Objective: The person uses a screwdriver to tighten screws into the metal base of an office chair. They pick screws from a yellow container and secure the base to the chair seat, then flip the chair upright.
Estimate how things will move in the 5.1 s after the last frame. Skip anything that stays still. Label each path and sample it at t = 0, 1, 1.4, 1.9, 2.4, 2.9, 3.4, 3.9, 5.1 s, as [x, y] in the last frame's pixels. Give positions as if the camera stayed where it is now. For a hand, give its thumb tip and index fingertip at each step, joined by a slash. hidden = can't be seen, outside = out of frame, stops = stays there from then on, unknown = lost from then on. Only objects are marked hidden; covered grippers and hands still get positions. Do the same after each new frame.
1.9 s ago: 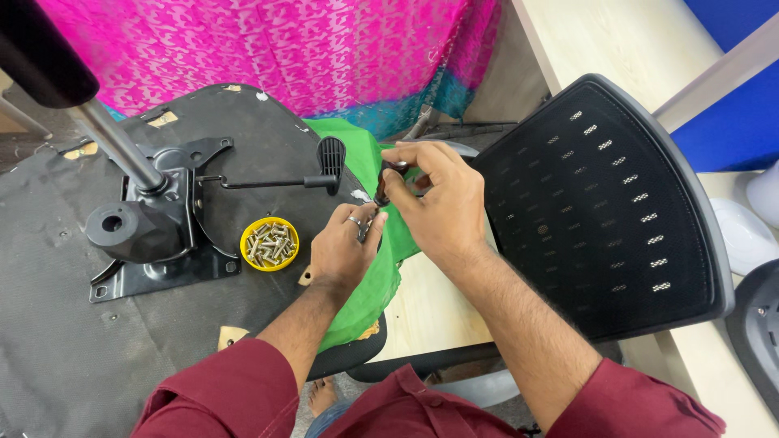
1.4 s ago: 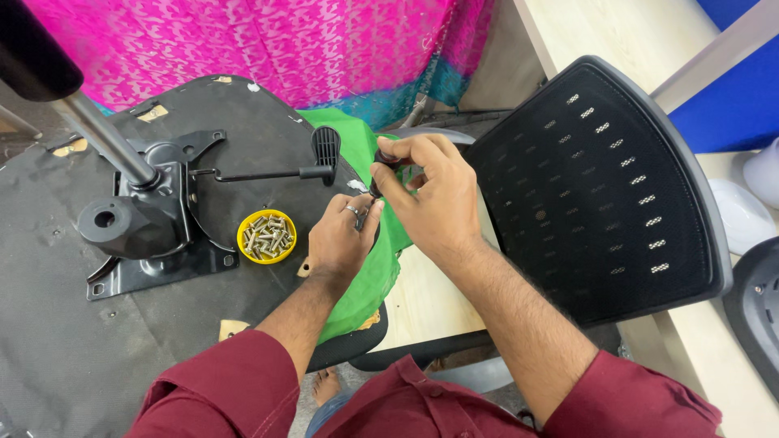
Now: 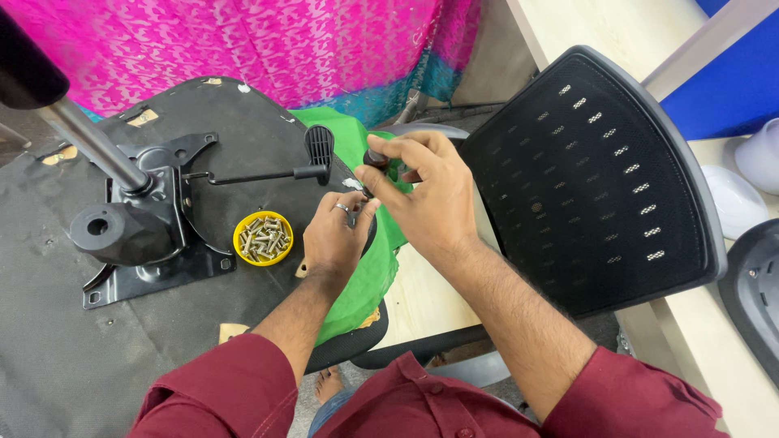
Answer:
red and black screwdriver: [371, 178] [374, 179] [366, 180] [371, 179] [391, 171] [401, 193] [396, 196] [390, 203] [352, 216]
small metal screw: [352, 218] [358, 217] hidden hidden hidden hidden hidden hidden [247, 238]
left hand: [374, 205]/[363, 200] [367, 213]/[365, 197] [368, 212]/[365, 199] [364, 214]/[365, 209] [370, 212]/[363, 211] [374, 210]/[365, 214] [374, 213]/[373, 213] [366, 198]/[359, 198] [249, 241]/[242, 231]
right hand: [372, 168]/[375, 138] [378, 164]/[379, 133] [366, 171]/[369, 138] [371, 167]/[375, 134] [400, 152]/[406, 120] [403, 172]/[410, 145] [400, 176]/[409, 147] [390, 188]/[395, 160] [357, 196]/[364, 170]

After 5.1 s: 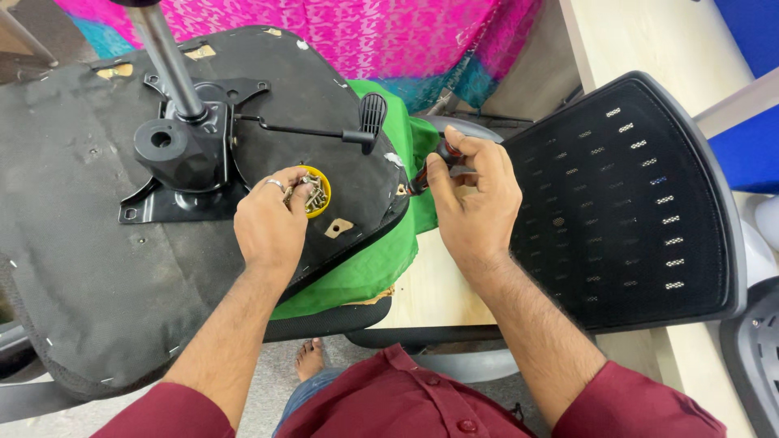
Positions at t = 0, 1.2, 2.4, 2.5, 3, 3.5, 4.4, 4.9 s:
red and black screwdriver: [426, 176] [221, 247] [92, 210] [79, 189] [74, 148] [77, 19] outside outside
black chair seat with metal base: [183, 201] [183, 201] [192, 203] [190, 190] [196, 175] [202, 198] stops
left hand: [307, 182]/[300, 172] [156, 282]/[162, 273] [94, 288]/[92, 272] [91, 260]/[81, 236] [96, 181]/[75, 135] [105, 187]/[93, 110] stops
right hand: [436, 159]/[452, 133] [221, 250]/[237, 211] [88, 215]/[90, 155] [78, 203]/[80, 144] [68, 155]/[73, 92] [67, 14]/outside outside outside

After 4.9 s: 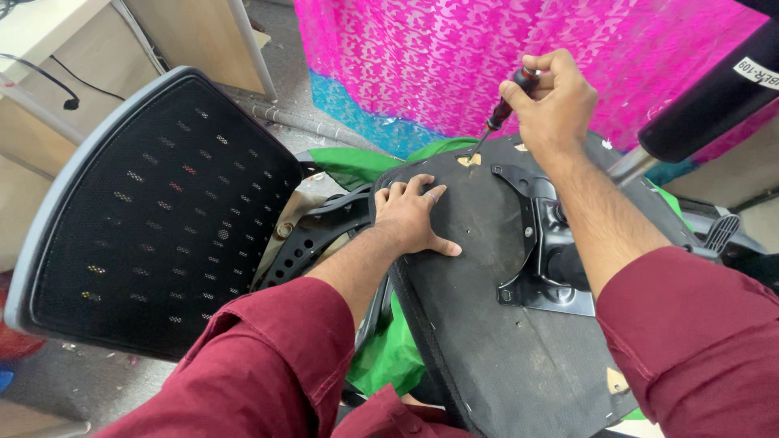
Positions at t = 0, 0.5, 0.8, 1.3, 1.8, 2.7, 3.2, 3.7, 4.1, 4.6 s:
red and black screwdriver: [502, 112] [504, 109] [550, 165] [685, 416] outside outside outside [740, 426] [679, 337] [506, 212]
black chair seat with metal base: [548, 283] [548, 283] [548, 283] [550, 290] [541, 288] [544, 276] [562, 286] [566, 273] [576, 287] [575, 292]
left hand: [455, 260]/[441, 186] [458, 260]/[441, 187] [458, 260]/[441, 188] [454, 226]/[442, 189] [444, 215]/[400, 167] [444, 220]/[397, 192] [447, 251]/[410, 239] [447, 298]/[406, 284] [457, 306]/[401, 282] [459, 258]/[453, 222]
right hand: [504, 86]/[528, 67] [504, 90]/[527, 71] [584, 159]/[610, 139] [716, 353]/[744, 359] [641, 375]/[647, 395] [643, 370]/[632, 393] [659, 399]/[669, 406] [687, 351]/[701, 349] [667, 278]/[692, 260] [521, 180]/[545, 178]

